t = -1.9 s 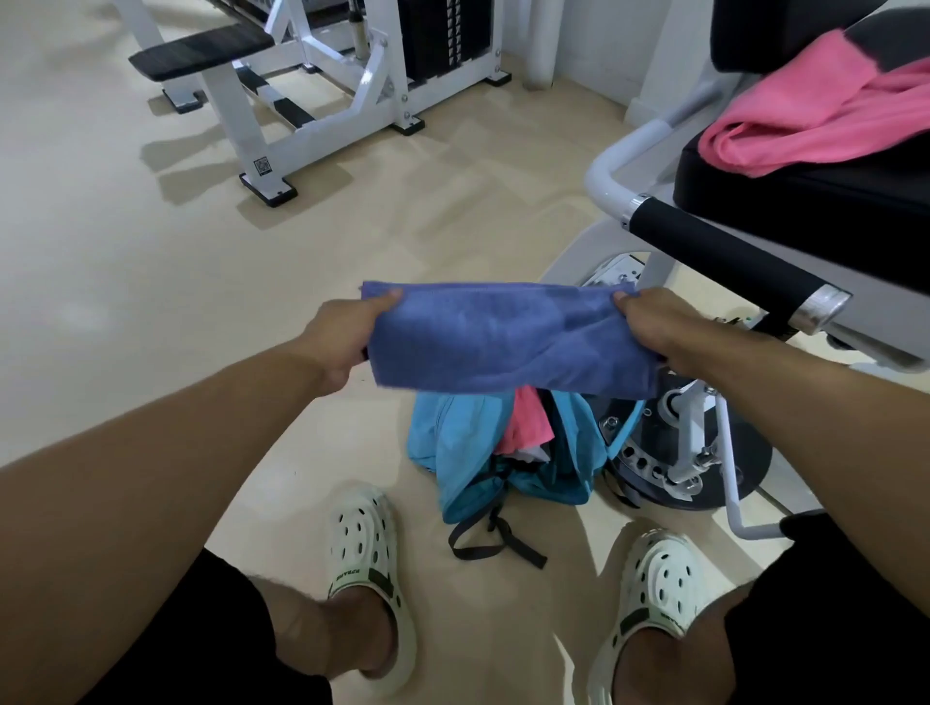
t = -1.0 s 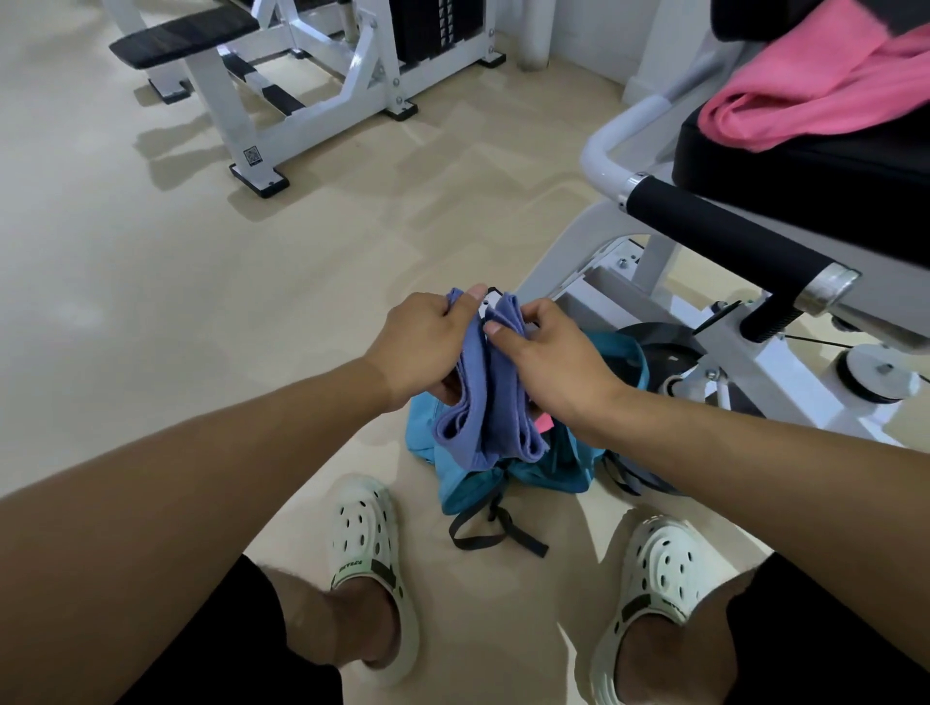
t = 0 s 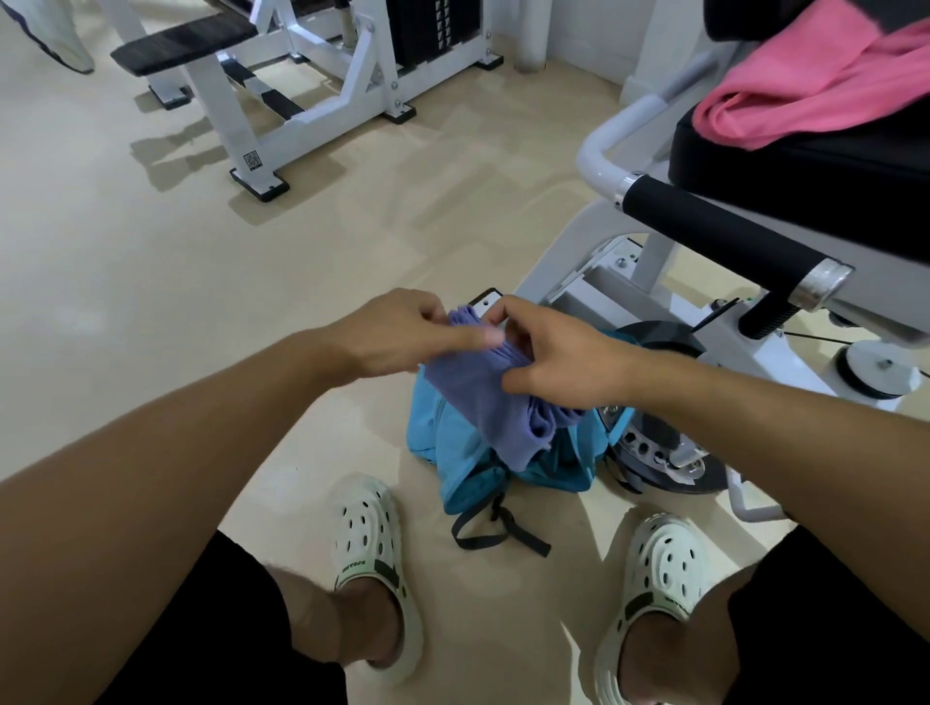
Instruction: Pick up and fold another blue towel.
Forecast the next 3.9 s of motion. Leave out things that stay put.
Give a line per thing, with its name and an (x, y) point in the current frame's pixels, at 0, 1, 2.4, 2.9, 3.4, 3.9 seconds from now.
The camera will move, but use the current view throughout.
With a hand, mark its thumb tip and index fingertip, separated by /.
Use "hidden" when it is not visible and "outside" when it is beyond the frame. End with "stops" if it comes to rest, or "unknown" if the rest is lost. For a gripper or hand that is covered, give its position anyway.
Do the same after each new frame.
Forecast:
blue towel: (497, 400) (482, 394) (507, 369) (522, 391) (516, 408) (555, 406)
left hand: (498, 336)/(448, 346) (495, 309)/(474, 324) (502, 410)/(515, 339) (503, 379)/(525, 384) (490, 419)/(464, 398) (490, 379)/(476, 359)
right hand: (509, 375)/(487, 341) (507, 371)/(520, 344) (522, 369)/(533, 374) (512, 419)/(524, 397) (564, 397)/(503, 392) (564, 401)/(564, 394)

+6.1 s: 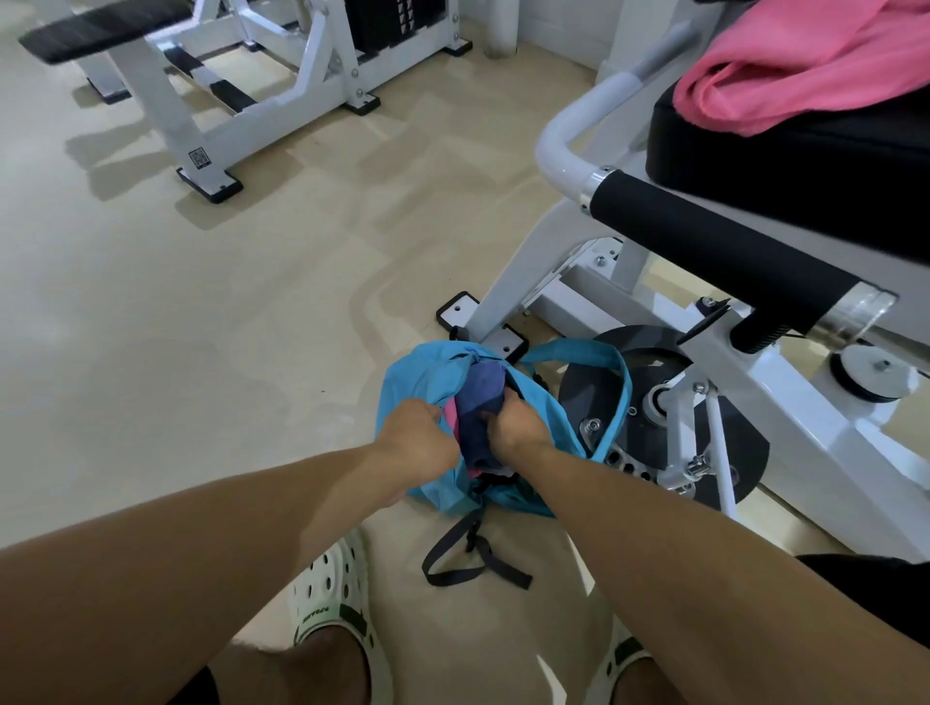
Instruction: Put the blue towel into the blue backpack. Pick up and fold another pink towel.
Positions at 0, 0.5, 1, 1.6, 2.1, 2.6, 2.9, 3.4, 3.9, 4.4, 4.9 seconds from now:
blue towel: (480, 410) (483, 431) (406, 632) stops
pink towel: (814, 61) (814, 61) (814, 61) (814, 61) outside outside (854, 95) (523, 310) (456, 442) (445, 394) (463, 400)
turquoise blue backpack: (472, 422) (471, 446) (430, 537) stops
right hand: (488, 412)/(497, 394) (500, 408)/(515, 402) (495, 318)/(501, 272) (762, 112)/(766, 32) (672, 126)/(698, 167) (545, 280)/(544, 230) (735, 197)/(686, 152) (484, 318)/(453, 341) (451, 323)/(460, 343) (498, 314)/(493, 354) (460, 337)/(436, 308)

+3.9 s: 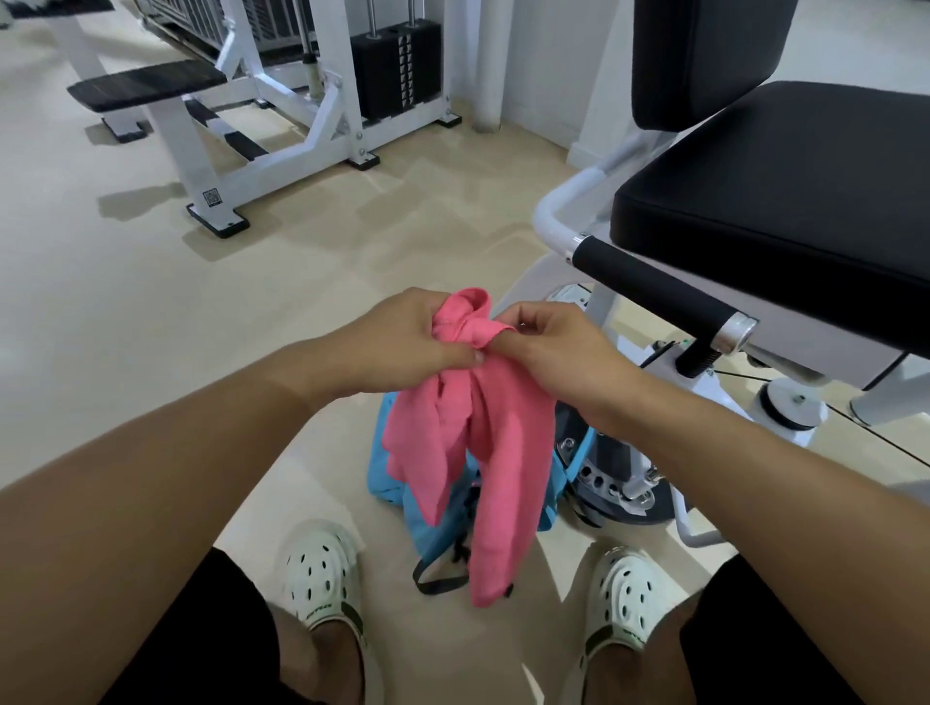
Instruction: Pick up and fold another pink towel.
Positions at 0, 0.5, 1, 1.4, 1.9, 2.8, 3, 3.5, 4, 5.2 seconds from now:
pink towel: (477, 422) (462, 392) (479, 394) (463, 406) (470, 411) (484, 425) (485, 433) (504, 398) (507, 426) (507, 431)
left hand: (482, 359)/(475, 343) (462, 305)/(434, 341) (481, 363)/(493, 342) (459, 347)/(455, 334) (461, 337)/(479, 335) (482, 357)/(501, 363) (489, 385)/(502, 379) (472, 315)/(474, 326) (477, 322)/(482, 340) (503, 349)/(507, 355)
right hand: (476, 334)/(483, 348) (504, 333)/(497, 365) (478, 347)/(460, 326) (477, 376)/(468, 331) (526, 350)/(483, 326) (511, 363)/(507, 336) (506, 373)/(496, 357) (516, 323)/(530, 327) (490, 345)/(505, 355) (503, 333)/(509, 347)

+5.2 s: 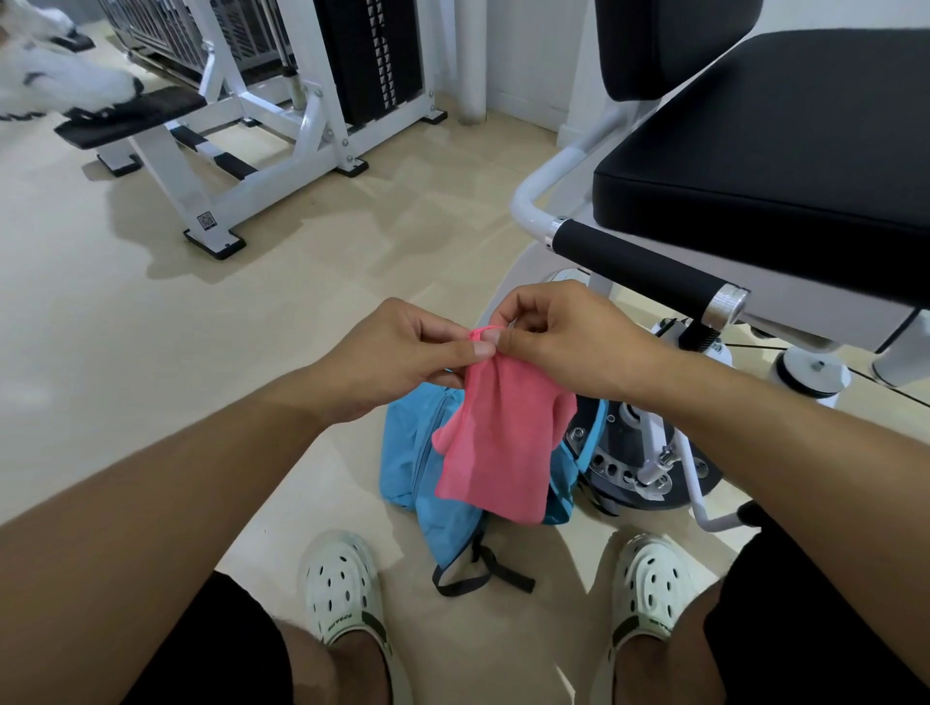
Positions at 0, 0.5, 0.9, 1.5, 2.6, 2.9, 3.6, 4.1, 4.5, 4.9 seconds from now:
pink towel: (503, 429) (461, 418) (466, 422) (466, 422) (434, 412) (469, 424) (439, 397) (438, 400) (438, 406) (433, 406)
left hand: (487, 347)/(493, 352) (467, 333)/(476, 345) (451, 337)/(471, 336) (431, 328)/(451, 326) (444, 307)/(425, 320) (479, 378)/(460, 366) (444, 342)/(455, 338) (455, 344)/(466, 337) (461, 355)/(471, 347) (462, 357)/(468, 350)
right hand: (486, 330)/(493, 343) (481, 377)/(478, 347) (472, 388)/(473, 372) (472, 373)/(485, 375) (492, 361)/(482, 369) (497, 368)/(493, 348) (489, 332)/(543, 367) (477, 375)/(517, 386) (512, 390)/(509, 387) (487, 401)/(496, 400)

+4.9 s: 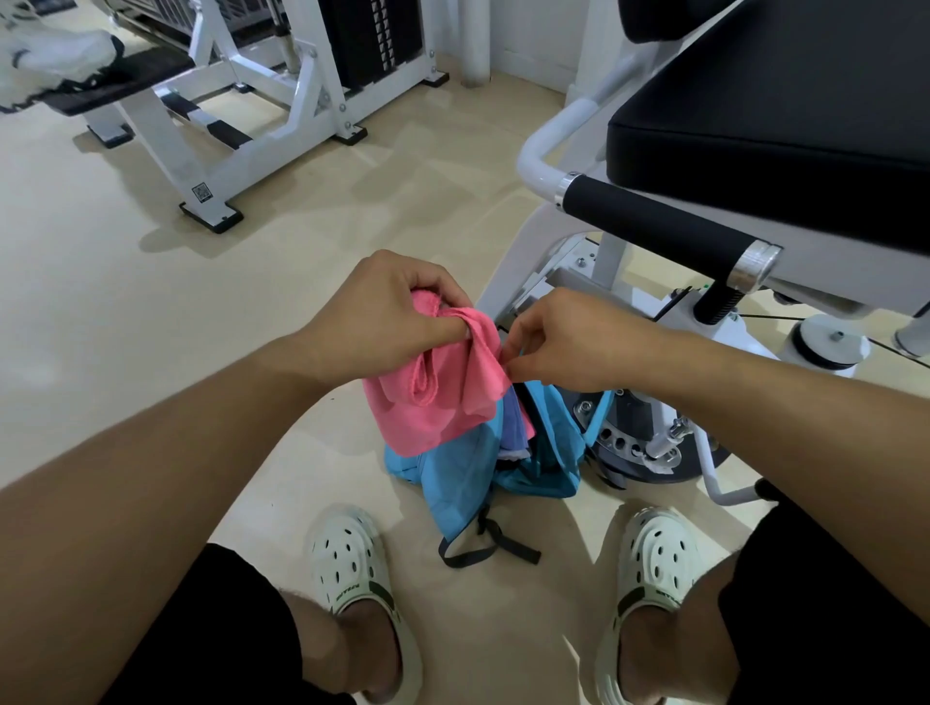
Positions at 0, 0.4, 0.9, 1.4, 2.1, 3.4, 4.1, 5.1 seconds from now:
pink towel: (436, 378) (433, 378) (429, 376) (433, 391) (430, 374) (476, 401) (498, 406) (471, 395)
left hand: (466, 326)/(472, 318) (474, 321)/(468, 317) (443, 335)/(437, 336) (452, 331)/(451, 337) (433, 301)/(377, 310) (468, 319)/(476, 310) (484, 330)/(509, 292) (417, 336)/(438, 325)
right hand: (492, 373)/(502, 372) (483, 371)/(498, 377) (531, 325)/(533, 319) (511, 346)/(515, 328) (516, 306)/(525, 309) (494, 329)/(481, 338) (489, 316)/(501, 316) (519, 358)/(561, 344)

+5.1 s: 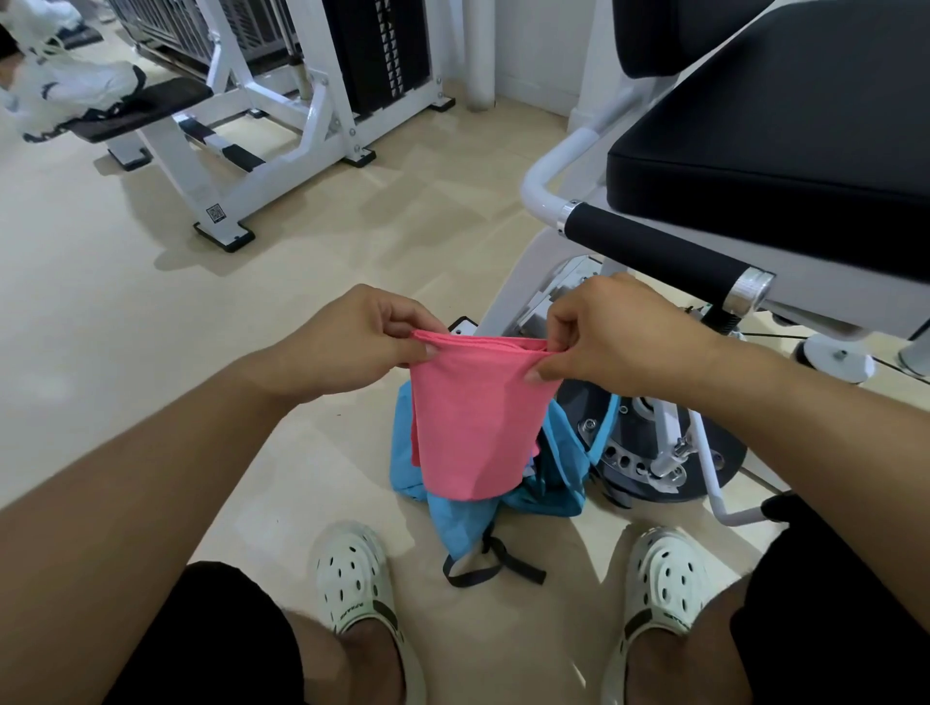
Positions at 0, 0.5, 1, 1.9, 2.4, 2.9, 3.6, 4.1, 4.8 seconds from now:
pink towel: (477, 414) (489, 407) (480, 432) (465, 424) (471, 406) (443, 418) (460, 403) (460, 420) (468, 415)
left hand: (424, 356)/(445, 346) (426, 352)/(418, 344) (407, 327)/(414, 337) (449, 365)/(486, 320) (465, 341)/(455, 345) (481, 330)/(471, 359) (453, 316)/(465, 347) (469, 325)/(482, 354) (462, 345)/(471, 358)
right hand: (523, 378)/(564, 365) (524, 357)/(549, 345) (490, 415)/(501, 392) (469, 408)/(468, 381) (471, 372)/(493, 348) (465, 359)/(482, 343) (477, 340)/(496, 332) (473, 351)/(484, 341) (473, 355)/(473, 334)

